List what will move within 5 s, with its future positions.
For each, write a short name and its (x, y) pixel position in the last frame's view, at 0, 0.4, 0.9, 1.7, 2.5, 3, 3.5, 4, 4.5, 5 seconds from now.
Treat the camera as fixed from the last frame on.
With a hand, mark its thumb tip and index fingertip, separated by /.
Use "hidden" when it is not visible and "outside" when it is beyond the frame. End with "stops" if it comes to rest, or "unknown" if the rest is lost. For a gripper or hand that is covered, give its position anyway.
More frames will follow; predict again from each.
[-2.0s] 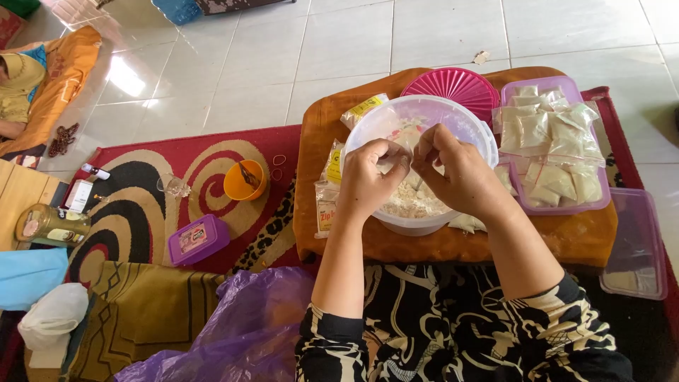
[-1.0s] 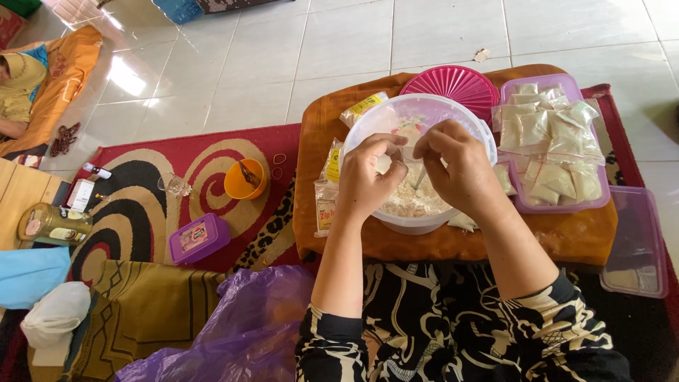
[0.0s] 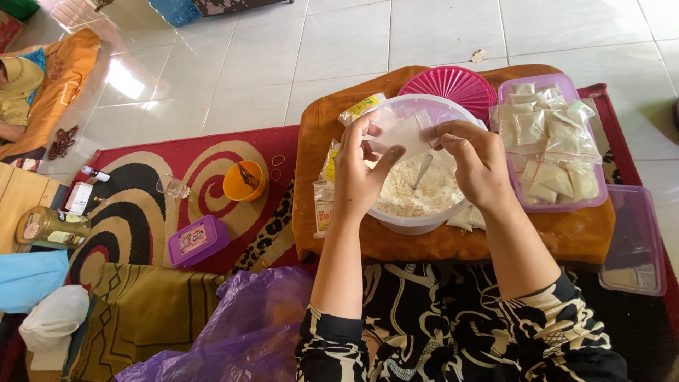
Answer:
small clear plastic zip bag: (405, 136) (407, 134) (401, 151) (404, 155) (400, 154) (404, 145) stops
left hand: (404, 144)/(378, 113) (380, 140)/(360, 110) (424, 170)/(403, 124) (416, 173)/(409, 138) (422, 168)/(403, 152) (413, 157)/(399, 145) (370, 137)/(367, 133) (373, 140)/(372, 125) (384, 147)/(380, 126) (373, 147)/(371, 126)
right hand: (444, 138)/(423, 137) (445, 138)/(421, 140) (435, 146)/(409, 155) (404, 181)/(407, 169) (410, 160)/(409, 166) (448, 125)/(423, 145) (455, 118)/(424, 139) (428, 133)/(428, 152) stops

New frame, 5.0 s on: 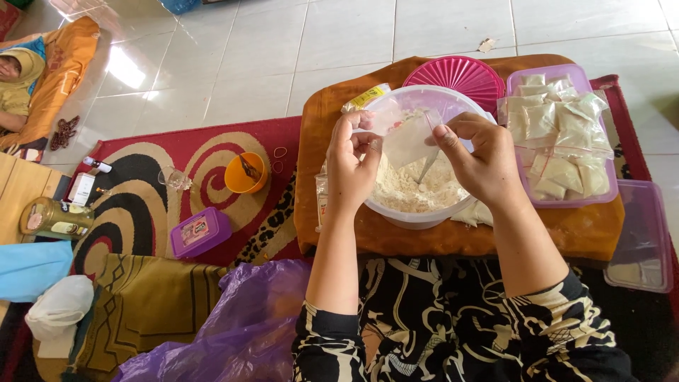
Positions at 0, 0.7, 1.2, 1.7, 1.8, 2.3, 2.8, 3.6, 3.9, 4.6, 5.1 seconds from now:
small clear plastic zip bag: (411, 139) (406, 147) (406, 149) (406, 150) (407, 150) (396, 142) (384, 139) (406, 148) (408, 150) (408, 155) (397, 152)
metal spoon: (429, 162) (429, 162) (429, 162) (429, 162) (429, 162) (429, 162) (420, 163) (496, 113) (498, 115) (476, 123) (442, 145)
left hand: (375, 140)/(373, 117) (427, 168)/(414, 127) (425, 165)/(412, 139) (428, 165)/(411, 140) (429, 166)/(410, 140) (421, 146)/(400, 133) (412, 144)/(391, 128) (429, 162)/(400, 122) (430, 164)/(402, 129) (431, 163)/(398, 134) (422, 151)/(400, 144)
right hand: (435, 124)/(433, 148) (426, 146)/(419, 167) (418, 153)/(411, 157) (419, 154)/(427, 176) (415, 159)/(423, 176) (475, 105)/(454, 109) (422, 157)/(426, 158) (537, 96)/(543, 80) (544, 90)/(549, 76) (538, 90)/(547, 78) (508, 138)/(516, 147)

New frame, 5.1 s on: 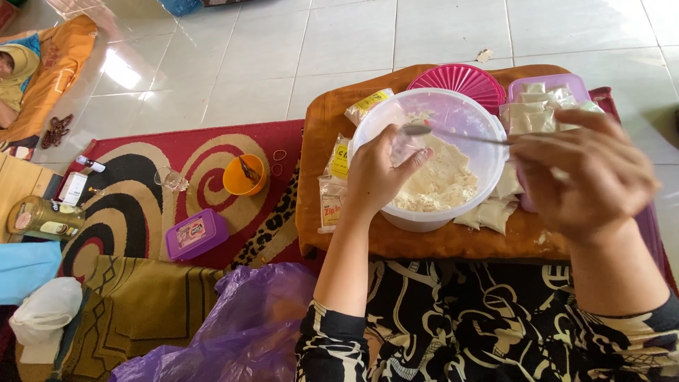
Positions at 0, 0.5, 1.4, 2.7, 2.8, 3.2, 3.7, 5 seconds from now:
small clear plastic zip bag: (404, 152) (391, 137) (408, 148) (413, 157) (414, 157) (410, 149) (395, 140) (414, 159)
metal spoon: (474, 138) (431, 145) (501, 121) (478, 144) (472, 154) (497, 124) (425, 163) (499, 122)
left hand: (430, 152)/(407, 144) (419, 141)/(398, 119) (433, 156)/(401, 122) (436, 163)/(406, 148) (434, 163)/(405, 139) (428, 153)/(400, 125) (419, 139)/(405, 127) (438, 167)/(405, 150)
right hand: (519, 140)/(526, 149) (448, 132)/(446, 129) (546, 103)/(548, 103) (521, 127)/(523, 129) (493, 144)/(496, 157) (556, 127)/(560, 130) (443, 147)/(446, 155) (567, 90)/(565, 86)

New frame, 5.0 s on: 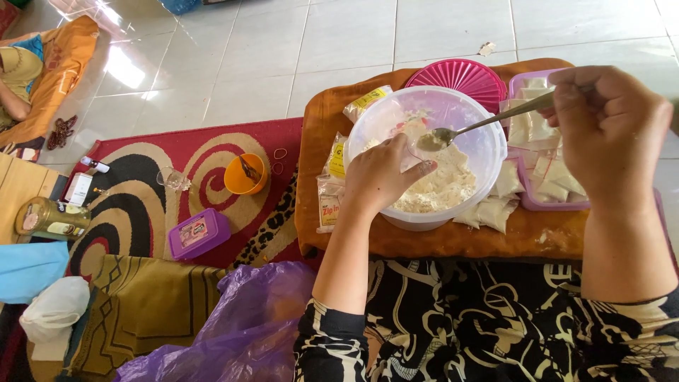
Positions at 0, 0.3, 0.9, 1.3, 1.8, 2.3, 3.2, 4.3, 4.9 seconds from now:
small clear plastic zip bag: (411, 157) (411, 155) (406, 150) (389, 138) (386, 134) (398, 143) (408, 154) (387, 149) (393, 151)
metal spoon: (493, 118) (459, 140) (461, 138) (445, 134) (423, 150) (497, 117) (483, 120) (427, 157) (423, 162)
left hand: (434, 164)/(402, 147) (432, 160)/(403, 134) (428, 148)/(399, 123) (407, 130)/(401, 129) (408, 140)/(391, 126) (419, 149)/(392, 130) (437, 163)/(404, 152) (416, 148)/(383, 131) (416, 153)/(384, 136)
right hand: (562, 84)/(560, 80) (481, 129)/(482, 111) (494, 133)/(497, 136) (465, 115)/(460, 109) (434, 136)/(432, 132) (545, 93)/(544, 95) (529, 91)/(527, 90) (438, 132)/(442, 131) (438, 133)/(442, 134)

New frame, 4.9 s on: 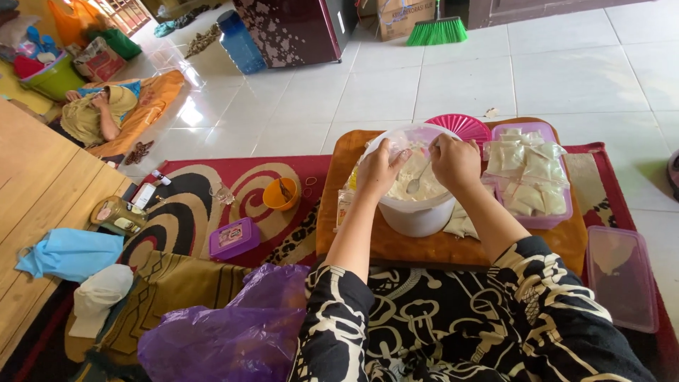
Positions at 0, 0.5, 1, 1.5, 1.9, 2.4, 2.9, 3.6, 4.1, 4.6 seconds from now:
small clear plastic zip bag: (395, 152) (397, 150) (392, 148) (390, 153) (383, 143) (383, 141) (391, 139) (397, 143) (391, 142) (378, 127)
metal spoon: (422, 172) (424, 172) (427, 178) (428, 179) (422, 172) (417, 171) (456, 125) (421, 121) (411, 125) (438, 111)
left hand: (410, 151)/(389, 142) (409, 152)/(388, 143) (410, 149)/(390, 142) (410, 150)/(397, 146) (395, 139)/(396, 141) (395, 137)/(395, 143) (408, 140)/(395, 142) (411, 142)/(402, 141) (410, 143)/(391, 135) (388, 124)/(386, 118)
right hand: (435, 149)/(438, 151) (436, 151)/(439, 153) (438, 154)/(442, 157) (436, 163)/(441, 164) (430, 158)/(436, 159) (423, 160)/(426, 160) (488, 112)/(491, 106) (439, 127)/(441, 128) (430, 136)/(430, 137) (458, 105)/(455, 99)

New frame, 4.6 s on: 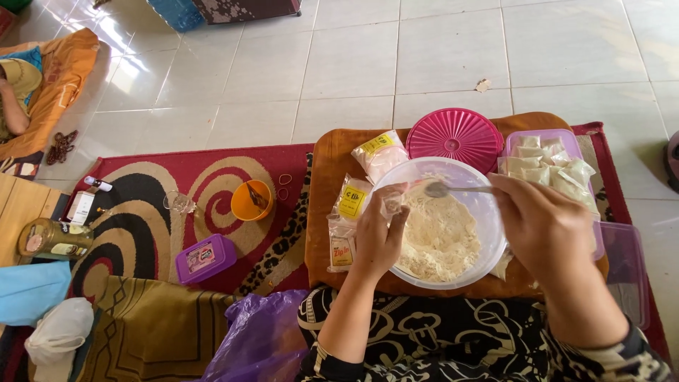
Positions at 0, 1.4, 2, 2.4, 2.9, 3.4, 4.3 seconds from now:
small clear plastic zip bag: (394, 206) (417, 214) (417, 214) (413, 213) (399, 211) (403, 214) (413, 213)
metal spoon: (473, 189) (502, 178) (454, 220) (460, 218) (440, 199) (452, 191) (454, 214)
left hand: (408, 206)/(402, 190) (439, 224)/(412, 205) (435, 223)/(410, 205) (432, 219)/(412, 205) (422, 214)/(401, 203) (430, 222)/(401, 207) (431, 221)/(407, 204)
right hand: (500, 184)/(497, 178) (557, 167)/(559, 161) (465, 225)/(462, 197) (491, 236)/(489, 237) (445, 191)/(444, 190) (476, 174)/(471, 175) (487, 213)/(482, 207)

